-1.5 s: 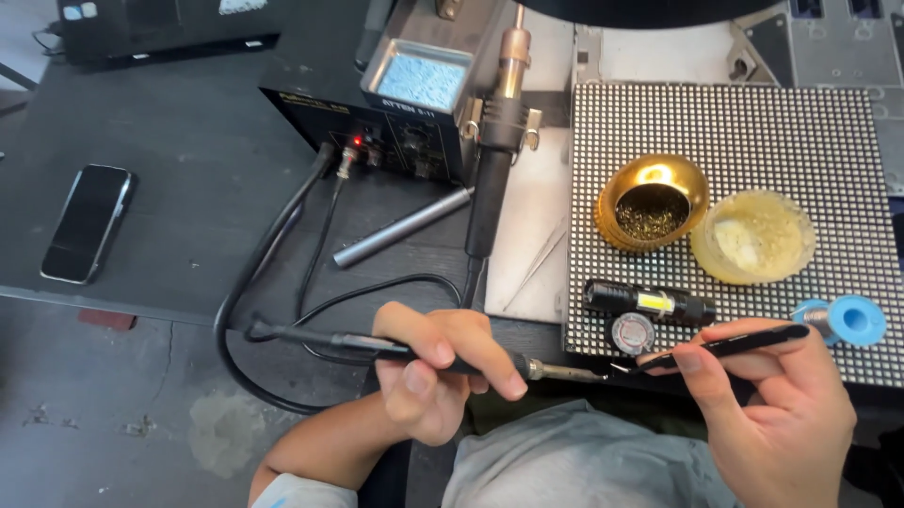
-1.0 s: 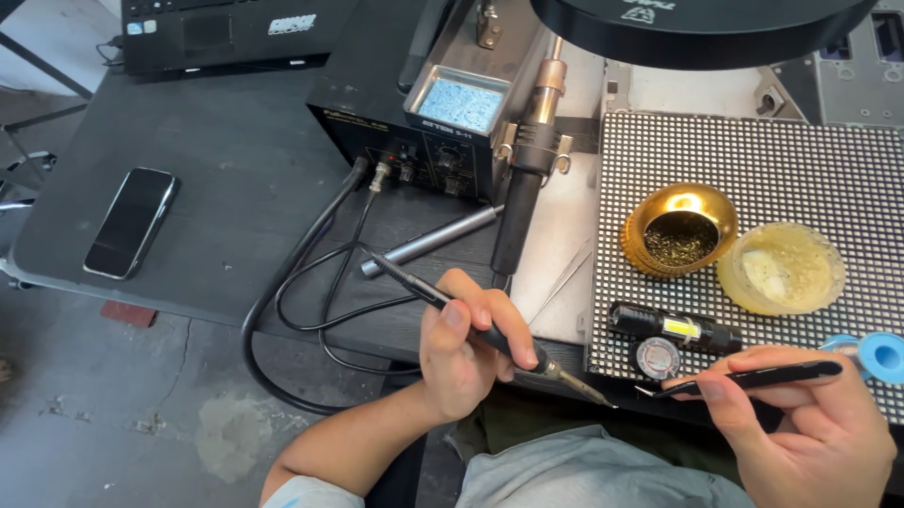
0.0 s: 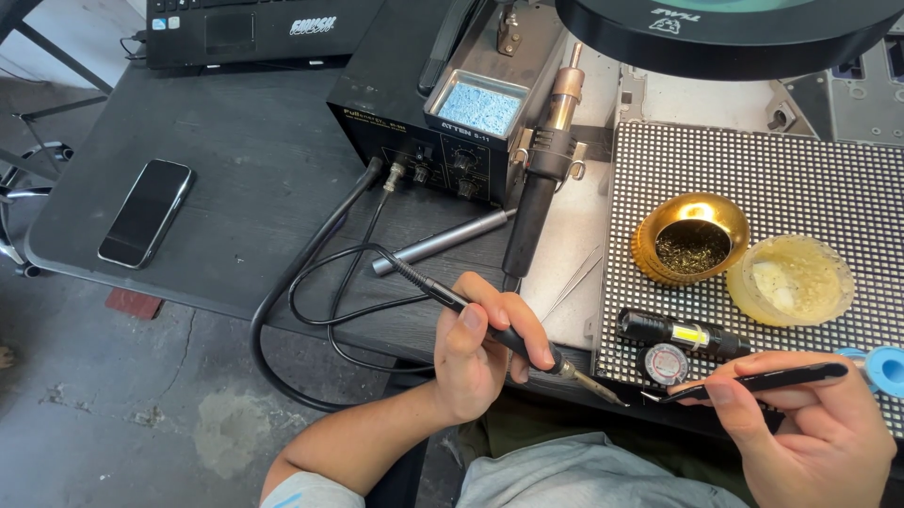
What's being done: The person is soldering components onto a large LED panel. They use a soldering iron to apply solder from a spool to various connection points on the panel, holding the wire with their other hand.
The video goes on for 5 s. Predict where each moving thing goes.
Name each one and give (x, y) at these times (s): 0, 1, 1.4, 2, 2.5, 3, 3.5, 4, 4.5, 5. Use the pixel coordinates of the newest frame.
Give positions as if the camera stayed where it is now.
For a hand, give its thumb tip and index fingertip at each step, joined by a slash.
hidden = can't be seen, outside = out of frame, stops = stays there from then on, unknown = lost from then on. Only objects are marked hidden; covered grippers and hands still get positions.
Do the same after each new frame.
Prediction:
black curved tweezers: (751, 382) (744, 378) (738, 375) (731, 369) (733, 370) (732, 371) (733, 372) (733, 373) stops
right hand: (714, 373)/(741, 374) (709, 363)/(735, 367) (701, 363)/(738, 366) (693, 357)/(731, 359) (695, 360)/(732, 359) (692, 361)/(733, 362) (691, 361)/(732, 362) (691, 362)/(732, 364) (698, 361)/(737, 362) (707, 369)/(732, 363)

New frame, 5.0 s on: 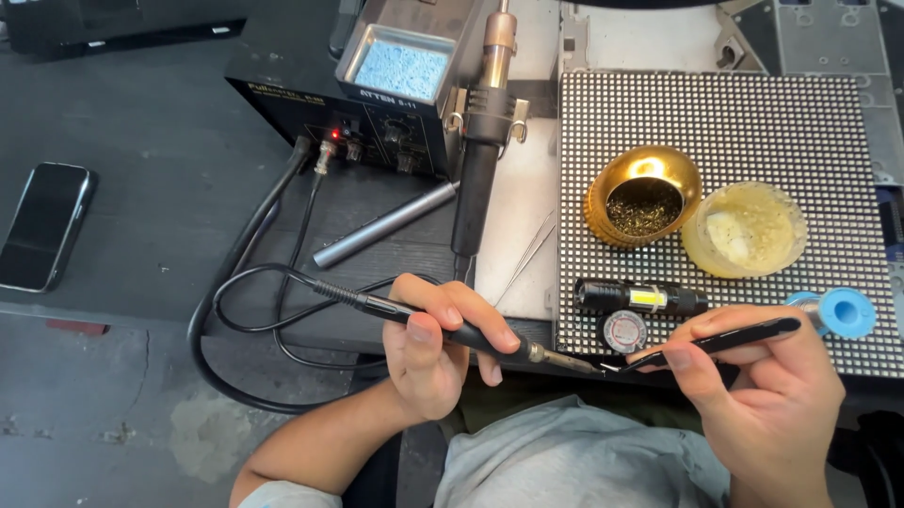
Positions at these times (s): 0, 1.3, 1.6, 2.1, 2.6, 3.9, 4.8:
black soldering iron: (456, 330) (445, 319) stops
right hand: (676, 338)/(701, 329) (662, 330)/(701, 330) (658, 332)/(695, 329) stops

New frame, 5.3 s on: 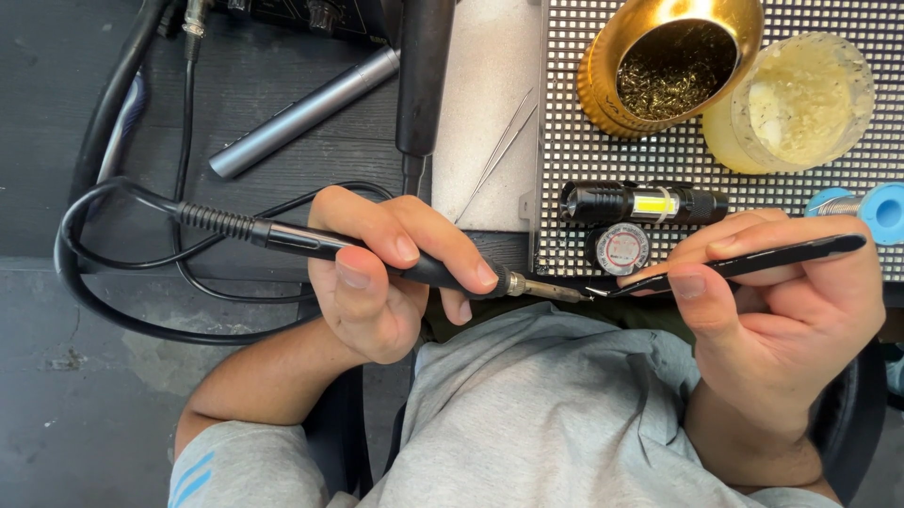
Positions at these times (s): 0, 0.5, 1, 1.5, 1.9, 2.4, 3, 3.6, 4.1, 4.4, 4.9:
black soldering iron: (395, 262) (386, 258) (392, 259) (359, 286) hidden (642, 165) (659, 128) hidden (496, 415) (433, 447) (389, 412)
black curved tweezers: (730, 267) (731, 266) (727, 265) (728, 265) (760, 303) (875, 342) outside outside (895, 395) (880, 400) (768, 416)
blue solder spool: (866, 212) (866, 212) (866, 212) (866, 212) (866, 212) (866, 212) (866, 212) outside (752, 341) (754, 339) (688, 350)
left hand: (350, 254)/(397, 251) (342, 249)/(391, 246) (347, 251)/(394, 248) (255, 276)/(330, 266) unknown
right hand: (678, 259)/(730, 253) (678, 257)/(730, 251) (675, 257)/(727, 251) (681, 256)/(730, 249) (710, 304)/(747, 291) outside/(882, 310) (860, 289)/outside outside (749, 350)/(823, 308) (733, 343)/(793, 316) (662, 363)/(713, 343)

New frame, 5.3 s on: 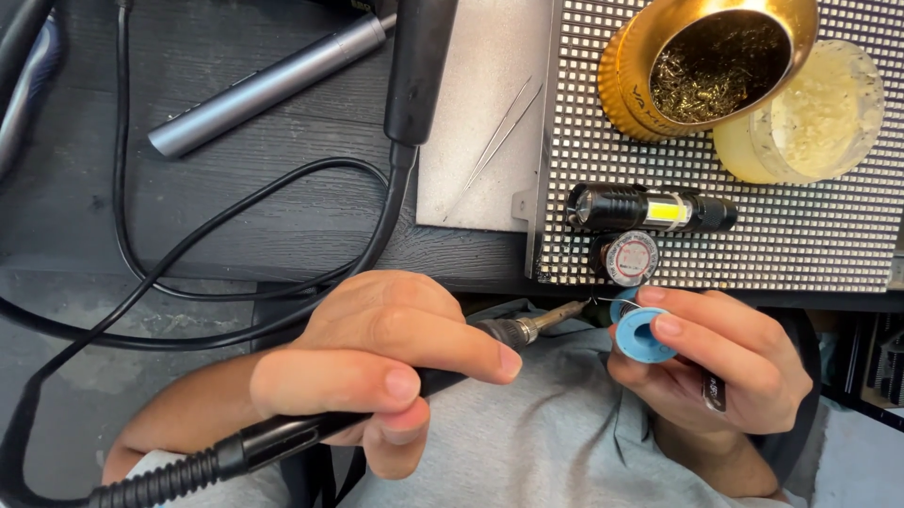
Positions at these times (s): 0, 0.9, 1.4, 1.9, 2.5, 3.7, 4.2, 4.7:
left hand: (405, 403)/(394, 386) (418, 406)/(406, 376) (419, 401)/(402, 378) (418, 404)/(400, 376) (422, 401)/(402, 376) (423, 404)/(403, 379) stops

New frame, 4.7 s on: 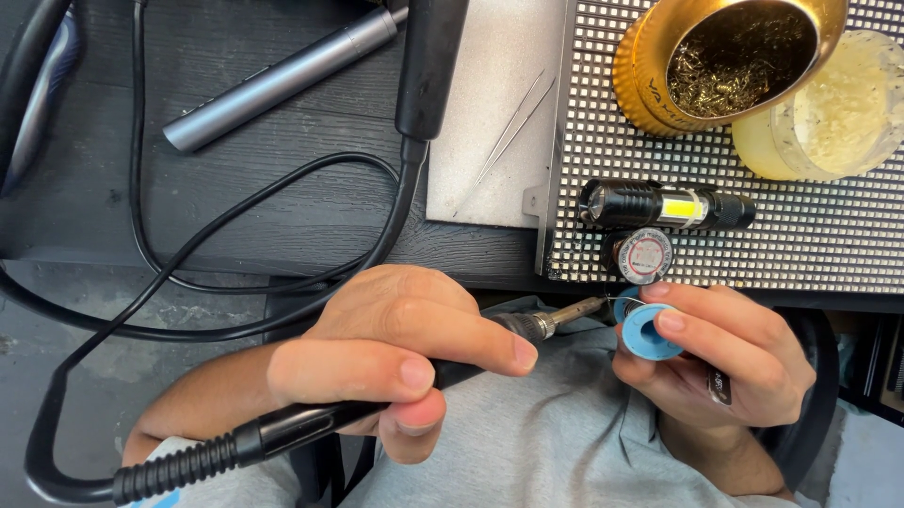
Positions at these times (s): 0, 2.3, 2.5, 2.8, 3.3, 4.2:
black curved tweezers: (718, 381) hidden (845, 418) (815, 368) (794, 331) (760, 304)
blue solder spool: (648, 325) (845, 221) stops
left hand: (422, 403)/(410, 374) (407, 399)/(387, 374) (413, 402)/(393, 377) (409, 409)/(389, 384) stops

